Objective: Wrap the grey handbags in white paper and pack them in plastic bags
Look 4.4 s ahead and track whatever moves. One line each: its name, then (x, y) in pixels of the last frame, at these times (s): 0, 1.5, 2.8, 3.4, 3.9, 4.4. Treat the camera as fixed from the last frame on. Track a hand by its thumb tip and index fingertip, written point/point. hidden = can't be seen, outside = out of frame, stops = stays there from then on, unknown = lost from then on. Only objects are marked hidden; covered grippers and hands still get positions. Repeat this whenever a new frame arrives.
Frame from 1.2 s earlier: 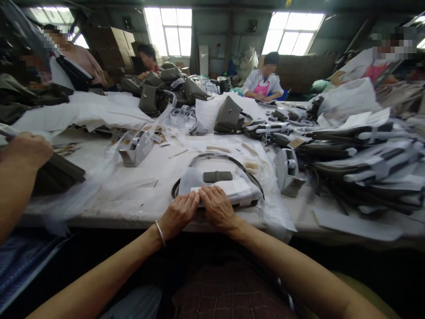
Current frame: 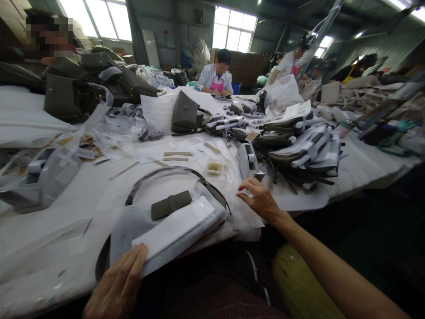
grey handbag wrapped in white paper: (174, 226) (170, 229) (173, 229) (170, 229) (172, 231) (171, 234)
white paper strip: hidden hidden hidden (246, 176) outside outside
right hand: (240, 193)/(239, 191) (262, 126)/(262, 123) unknown

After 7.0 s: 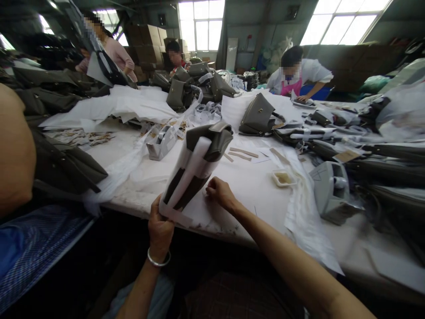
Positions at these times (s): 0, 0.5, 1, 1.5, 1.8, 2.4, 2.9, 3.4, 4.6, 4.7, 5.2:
grey handbag wrapped in white paper: (196, 170) (211, 177) (249, 195) (249, 199) (248, 201) (252, 204) stops
white paper strip: (178, 215) (191, 215) (222, 213) (225, 219) (225, 224) (226, 226) (227, 223) (226, 225) (222, 224) (223, 227) (226, 242)
left hand: (178, 207)/(163, 195) (184, 209)/(175, 191) (212, 210)/(220, 195) (216, 216)/(227, 202) (216, 217)/(227, 205) (216, 219)/(230, 207) (217, 218)/(230, 207) (218, 219)/(231, 212) (226, 225)/(229, 219) (226, 225)/(229, 220) (225, 218)/(228, 216)
right hand: (209, 191)/(208, 187) (204, 206)/(207, 210) (219, 217)/(234, 229) (234, 228)/(242, 241) (238, 219)/(226, 207) (233, 246)/(227, 242) (233, 245)/(224, 248) (224, 269)/(225, 265) (233, 249)/(223, 241) (232, 245)/(224, 238) (231, 251)/(227, 257)

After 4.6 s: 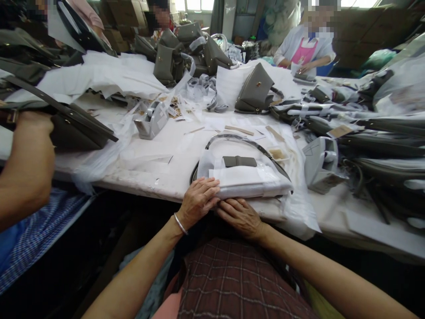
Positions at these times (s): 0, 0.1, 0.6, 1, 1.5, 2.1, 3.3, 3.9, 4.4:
white paper strip: (215, 197) (216, 199) (218, 211) (219, 187) (214, 175) stops
left hand: (219, 197)/(221, 192) (219, 197)/(222, 192) (218, 191)/(221, 190) (216, 194)/(221, 190) (215, 180)/(214, 187) (227, 192)/(227, 182) (222, 191)/(226, 182) (228, 196)/(226, 185) (224, 193)/(227, 182)
right hand: (225, 217)/(216, 211) (224, 214)/(217, 208) (223, 218)/(219, 224) (221, 193)/(221, 196) (221, 176)/(222, 177) (218, 175)/(221, 174) unknown

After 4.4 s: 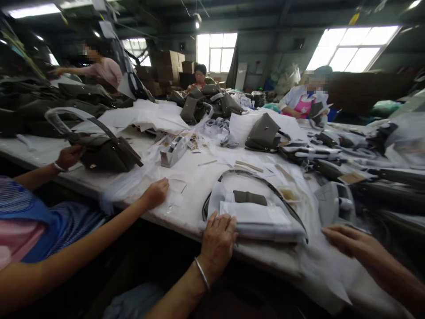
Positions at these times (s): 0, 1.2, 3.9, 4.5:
grey handbag wrapped in white paper: (256, 215) (256, 216) (247, 209) hidden
left hand: (235, 232)/(239, 220) (233, 232)/(238, 219) (230, 180)/(230, 179) (227, 155)/(227, 150)
right hand: (312, 226)/(314, 235) (230, 195)/(226, 183) (245, 166)/(244, 168) (246, 163)/(246, 165)

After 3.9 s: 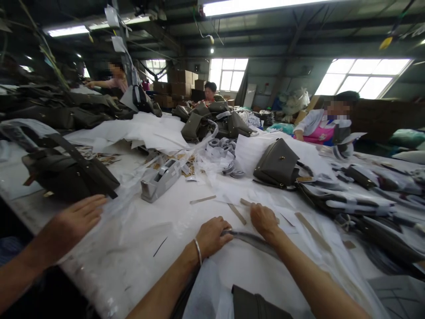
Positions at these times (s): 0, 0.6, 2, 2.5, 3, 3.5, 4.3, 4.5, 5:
grey handbag wrapped in white paper: (256, 301) hidden outside stops
coiled grey shoulder strap: hidden hidden (235, 262) (232, 255) (239, 245) (235, 249) (242, 260) (244, 256) (244, 253)
brown cardboard strip: (247, 203) (248, 201) (270, 198) (275, 245) (256, 238) (246, 237) (242, 237) (252, 251) (245, 247)
left hand: (231, 237)/(231, 234) (229, 190)/(230, 181) (238, 231)/(238, 229) (233, 245)/(237, 231) (244, 239)/(238, 226) (236, 236)/(239, 226) (241, 243)/(245, 236) (241, 239)/(242, 235) (241, 241)/(244, 231)
right hand: (254, 210)/(252, 211) (255, 204)/(254, 207) (275, 202)/(272, 205) (272, 246)/(270, 235) (262, 245)/(263, 243) (251, 256)/(251, 255) (250, 247)/(246, 249) (257, 242)/(252, 246) (248, 239)/(242, 236)

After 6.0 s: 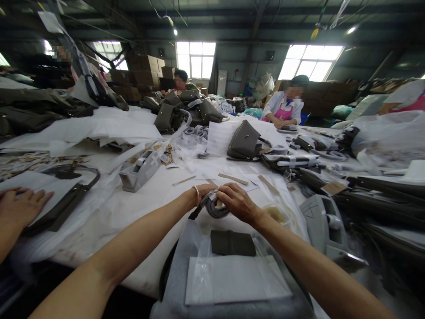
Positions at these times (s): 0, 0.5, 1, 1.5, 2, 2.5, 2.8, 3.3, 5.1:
coiled grey shoulder strap: (216, 205) (217, 205) (220, 206) (223, 212) (225, 213) (224, 214) (223, 213) (218, 216) (219, 207)
left hand: (224, 191)/(219, 197) (220, 192)/(217, 194) (224, 197)/(221, 199) (230, 211)/(225, 207) (227, 215)/(223, 205) (225, 215)/(223, 210) (225, 216)/(224, 211) (223, 211)/(224, 207) (225, 207)/(226, 202)
right hand: (221, 198)/(216, 198) (226, 203)/(220, 204) (225, 203)/(223, 206) (228, 213)/(223, 198) (225, 210)/(225, 207) (226, 208)/(225, 210) (227, 207)/(224, 212) (226, 223)/(218, 206) (326, 258)/(319, 257)

